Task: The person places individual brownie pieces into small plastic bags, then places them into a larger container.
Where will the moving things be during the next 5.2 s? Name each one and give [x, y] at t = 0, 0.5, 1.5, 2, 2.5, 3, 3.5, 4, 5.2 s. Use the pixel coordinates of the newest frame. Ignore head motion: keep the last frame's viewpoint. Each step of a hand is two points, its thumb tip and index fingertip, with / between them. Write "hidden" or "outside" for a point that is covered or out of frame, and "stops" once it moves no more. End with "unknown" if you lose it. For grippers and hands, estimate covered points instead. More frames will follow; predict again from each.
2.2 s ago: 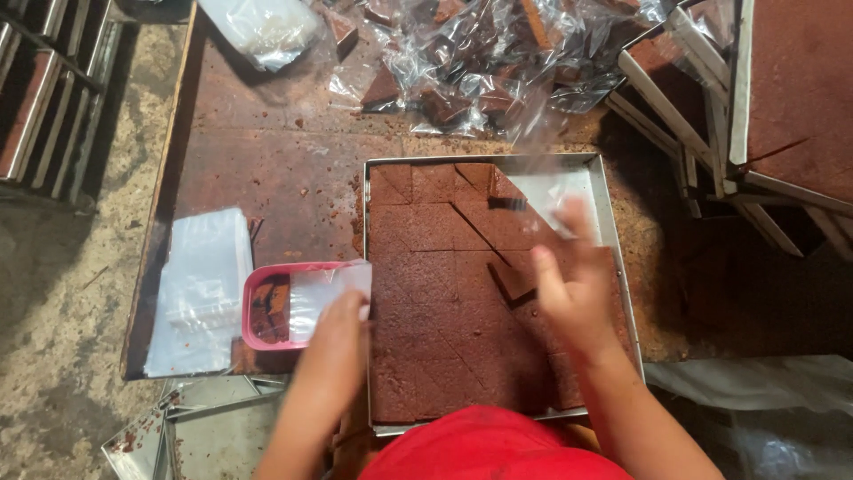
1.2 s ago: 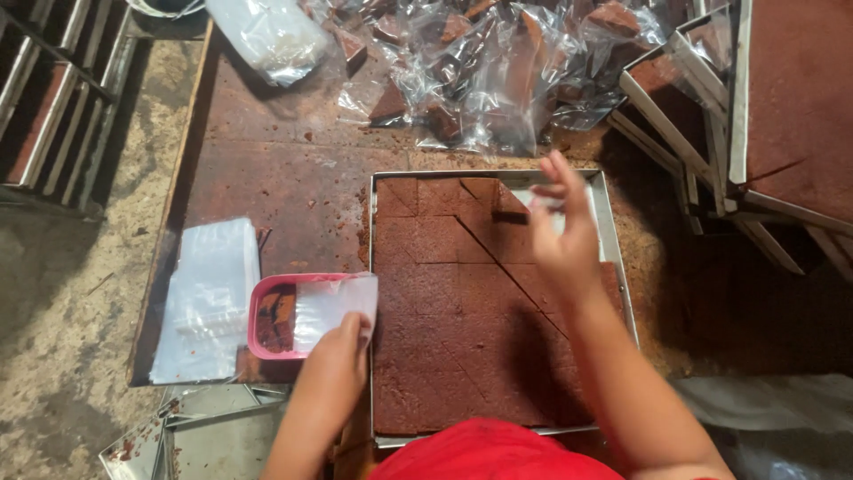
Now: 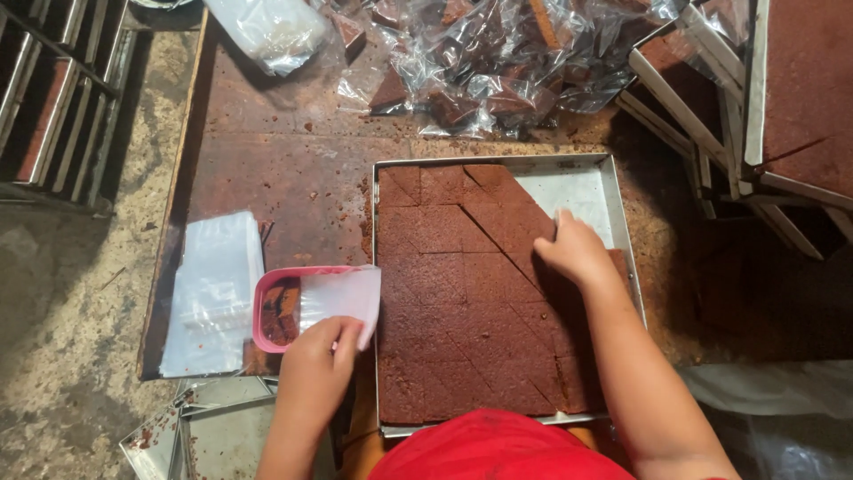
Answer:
triangular brownie piece: [550, 240] [406, 299] hidden hidden hidden hidden hidden hidden hidden
triangular brownie piece: [525, 219] [525, 219] [529, 218] [509, 237] [468, 322] hidden hidden hidden hidden
triangular brownie piece: hidden [515, 238] [515, 238] [515, 238] [515, 238] [481, 252] [447, 294] hidden hidden
small clear plastic bag: [343, 300] [367, 269] hidden hidden hidden hidden hidden hidden hidden
small clear plastic bag: hidden hidden [344, 292] [342, 299] [467, 313] hidden hidden hidden hidden
small clear plastic bag: hidden hidden hidden hidden hidden [344, 301] [434, 276] hidden hidden
left hand: [357, 331]/[357, 330] [393, 328]/[410, 275] [386, 330]/[377, 306] [358, 317]/[353, 309] [432, 350]/[461, 315] [350, 327]/[358, 311] [443, 354]/[465, 314] [356, 333]/[362, 324] [377, 340]/[363, 343]
right hand: [542, 241]/[558, 216] [452, 346]/[418, 307] [512, 227]/[534, 213] [527, 262]/[526, 233] [486, 312]/[454, 281] [485, 267]/[479, 256] [446, 329]/[422, 289] [506, 210]/[524, 176] [494, 177]/[507, 173]

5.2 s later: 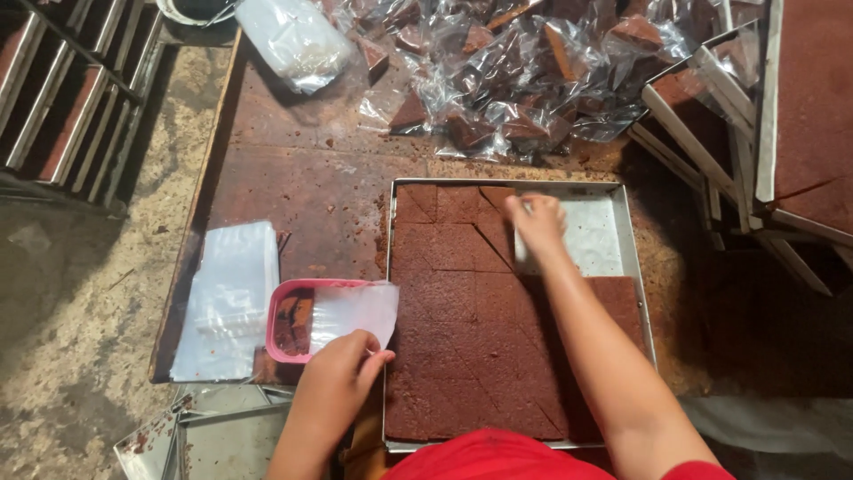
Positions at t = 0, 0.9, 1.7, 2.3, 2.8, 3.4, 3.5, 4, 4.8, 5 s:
triangular brownie piece: [498, 237] [498, 237] [428, 301] hidden hidden hidden hidden hidden hidden hidden
triangular brownie piece: [489, 213] [489, 213] [489, 213] [491, 200] [427, 282] hidden hidden hidden hidden hidden
triangular brownie piece: [486, 256] [486, 256] [486, 256] [486, 256] [486, 256] [497, 243] [458, 275] [468, 195] hidden hidden
triangular brownie piece: hidden [466, 192] [466, 192] [466, 192] [466, 192] [466, 192] [466, 192] [439, 222] [390, 278] [455, 135]
small clear plastic bag: [357, 313] [473, 316] hidden hidden hidden hidden hidden hidden hidden hidden
small clear plastic bag: hidden hidden hidden [357, 310] [414, 274] hidden hidden hidden hidden hidden
small clear plastic bag: hidden hidden hidden hidden hidden [357, 313] [361, 310] [468, 199] hidden hidden
small clear plastic bag: hidden hidden hidden hidden hidden hidden hidden [352, 311] [378, 266] [455, 135]
left hand: [387, 355]/[373, 356] [422, 355]/[442, 327] [420, 331]/[434, 278] [373, 334]/[371, 324] [441, 339]/[452, 299] [366, 335]/[377, 320] [377, 332]/[391, 300] [395, 334]/[399, 308] [418, 332]/[431, 286] [395, 343]/[404, 307]
right hand: [508, 199]/[520, 196] [500, 302]/[466, 275] [465, 345]/[432, 308] [489, 211]/[505, 199] [445, 316]/[426, 286] [486, 258]/[492, 241] [470, 277]/[468, 265] [492, 220]/[480, 183] [421, 321]/[404, 272] [449, 207]/[467, 172]

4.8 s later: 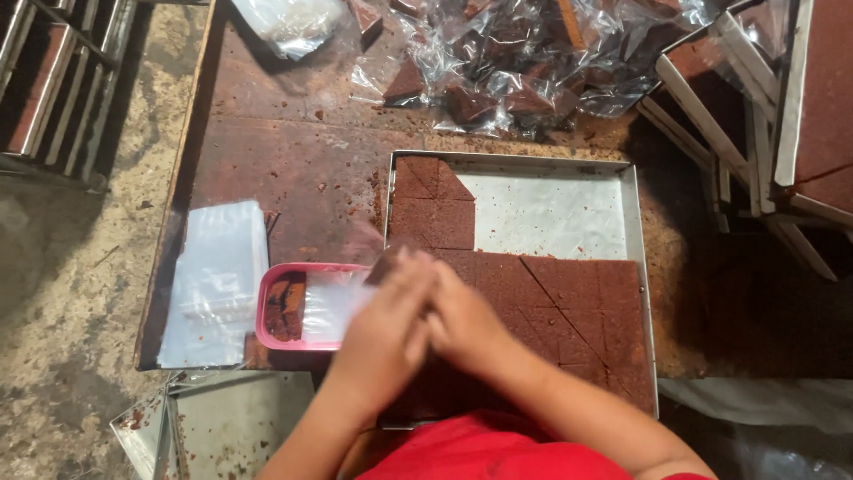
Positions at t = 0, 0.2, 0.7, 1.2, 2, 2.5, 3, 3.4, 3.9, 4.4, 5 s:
triangular brownie piece: [386, 267] [456, 111] hidden hidden hidden hidden hidden hidden hidden hidden hidden
triangular brownie piece: [452, 187] [445, 198] [426, 230] [467, 120] hidden hidden hidden hidden hidden hidden hidden
triangular brownie piece: [461, 216] [461, 216] [461, 216] [461, 216] [416, 267] hidden hidden hidden hidden hidden hidden
triangular brownie piece: [448, 235] [448, 235] [448, 235] [448, 235] [448, 235] [446, 238] [420, 264] [386, 246] [378, 249] [388, 271] hidden
small clear plastic bag: [373, 253] [456, 111] hidden hidden hidden hidden hidden hidden hidden hidden hidden
small clear plastic bag: hidden [346, 301] [353, 298] [466, 128] hidden hidden hidden hidden hidden hidden hidden
small clear plastic bag: hidden hidden hidden [350, 299] [405, 253] hidden hidden hidden hidden hidden hidden
small clear plastic bag: hidden hidden hidden hidden hidden [354, 303] [425, 264] [426, 242] [270, 231] [351, 230] hidden
left hand: [416, 322]/[430, 275] [392, 332]/[401, 295] [360, 327]/[373, 298] [385, 334]/[382, 329] [426, 329]/[448, 287] [385, 333]/[377, 329] [432, 321]/[440, 281] [418, 312]/[442, 281] [307, 294]/[314, 271] [381, 298]/[394, 245] [368, 337]/[371, 324]
right hand: [419, 311]/[402, 259] [448, 190]/[468, 152] [436, 247]/[437, 215] [474, 208]/[468, 173] [450, 331]/[429, 284] [435, 252]/[448, 199] [434, 319]/[414, 294] [455, 267]/[460, 216] [396, 264]/[384, 209] [423, 323]/[385, 276] [416, 176]/[434, 172]

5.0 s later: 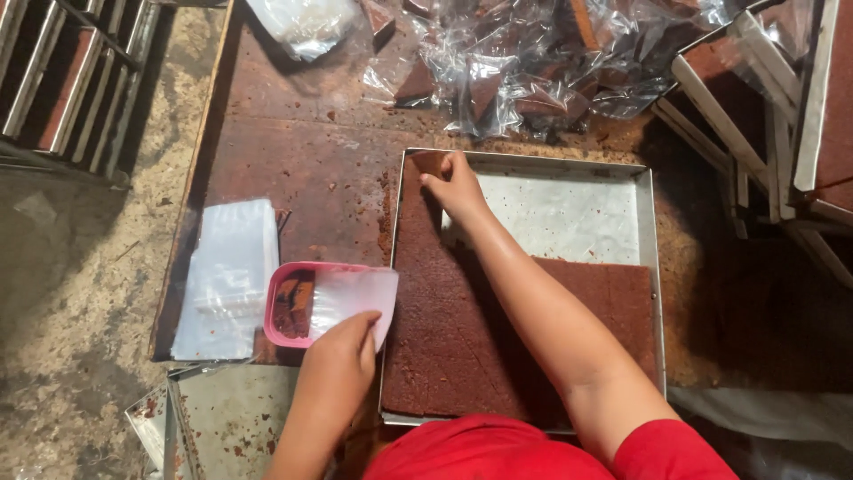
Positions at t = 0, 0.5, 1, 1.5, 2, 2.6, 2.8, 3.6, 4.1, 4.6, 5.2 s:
triangular brownie piece: [429, 164] [395, 263] hidden hidden hidden hidden hidden hidden hidden hidden hidden
triangular brownie piece: [414, 184] [414, 184] [419, 168] [399, 284] [419, 77] hidden hidden hidden hidden hidden hidden
triangular brownie piece: [429, 208] [429, 208] [429, 208] [429, 208] [429, 208] [384, 305] [431, 292] hidden hidden hidden hidden
triangular brownie piece: [413, 227] [413, 227] [413, 227] [413, 227] [413, 227] [413, 227] [413, 227] [387, 293] hidden hidden hidden
triangular brownie piece: hidden hidden hidden hidden hidden hidden hidden [424, 261] [424, 261] [430, 261] [486, 240]
small clear plastic bag: [356, 300] [378, 249] hidden hidden hidden hidden hidden hidden hidden hidden hidden
small clear plastic bag: hidden hidden [359, 299] [361, 252] [414, 78] hidden hidden hidden hidden hidden hidden
small clear plastic bag: hidden hidden hidden hidden [356, 297] [357, 290] [428, 289] hidden hidden hidden hidden
small clear plastic bag: hidden hidden hidden hidden hidden hidden hidden hidden [357, 302] [358, 301] [483, 237]
left hand: [374, 331]/[377, 319] [404, 312]/[421, 268] [380, 338]/[376, 327] [391, 307]/[398, 257] [377, 347]/[377, 336] [375, 328]/[392, 282] [416, 358]/[444, 328] [378, 318]/[389, 276] [380, 340]/[378, 340] [368, 329]/[380, 294] [398, 329]/[402, 308]
right hand: [425, 173]/[444, 169] [424, 316]/[402, 259] [409, 187]/[426, 151] [438, 333]/[398, 278] [460, 177]/[459, 139] [436, 331]/[396, 305] [459, 295]/[426, 265] [450, 341]/[401, 296] [451, 216]/[451, 172] [441, 291]/[457, 260] [492, 265]/[478, 226]

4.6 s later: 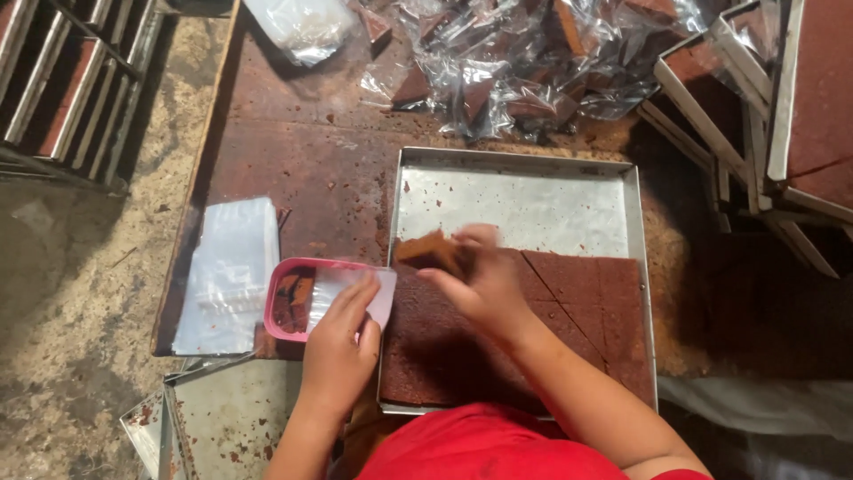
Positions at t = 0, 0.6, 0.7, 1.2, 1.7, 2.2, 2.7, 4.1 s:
triangular brownie piece: [426, 252] [480, 231] [502, 47] hidden hidden hidden hidden hidden
triangular brownie piece: [405, 280] [405, 280] [405, 280] [405, 257] [407, 258] [411, 257] [394, 288] hidden
small clear plastic bag: [357, 293] [478, 229] [496, 60] hidden hidden hidden hidden hidden
left hand: [367, 321]/[379, 287] [396, 321]/[400, 300] [378, 325]/[375, 318] [363, 329]/[375, 316] [371, 328]/[380, 316] [367, 333]/[381, 319] [382, 308]/[390, 264] [361, 318]/[367, 297]
right hand: [438, 282]/[452, 251] [486, 256]/[472, 219] [478, 220]/[475, 168] [398, 281]/[390, 245] [400, 278]/[392, 263] [406, 262]/[400, 236] [433, 325]/[398, 291] [476, 259]/[489, 239]

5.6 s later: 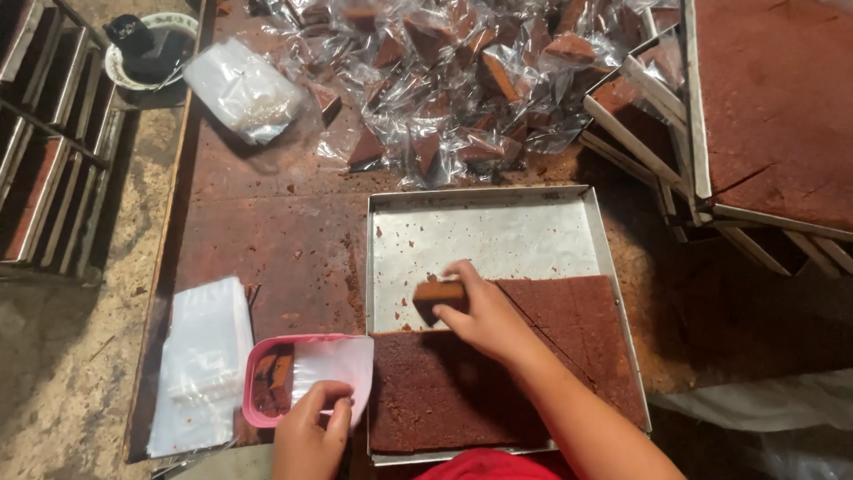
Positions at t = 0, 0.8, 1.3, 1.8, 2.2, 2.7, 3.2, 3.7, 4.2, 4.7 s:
triangular brownie piece: [439, 299] [399, 345] [451, 318] [375, 147] stops
triangular brownie piece: hidden hidden hidden hidden [482, 318] [469, 338] [472, 349] hidden hidden hidden
triangular brownie piece: hidden hidden hidden hidden hidden hidden hidden [504, 317] [452, 343] [445, 355]
small clear plastic bag: [335, 371] [375, 349] [448, 311] [343, 160] stops
small clear plastic bag: hidden hidden [331, 379] [331, 379] [336, 370] [337, 374] [468, 342] hidden hidden hidden
small clear plastic bag: hidden hidden hidden hidden hidden hidden [336, 380] [332, 370] [339, 369] [443, 353]
left hand: [346, 401]/[350, 393] [374, 378]/[380, 353] outside/[410, 454] [366, 460]/outside [359, 410]/[350, 413] [358, 405]/[371, 361] [406, 399]/[418, 373] [353, 405]/[356, 398] [352, 408]/[367, 366] [399, 390]/[405, 370]
right hand: [439, 315]/[441, 293] [418, 375]/[407, 356] [483, 327]/[442, 287] [441, 306]/[467, 296] [502, 312]/[499, 304] [505, 361]/[483, 341] [494, 356]/[463, 331] [512, 344]/[493, 303] [499, 368]/[468, 340] [467, 348]/[441, 334]

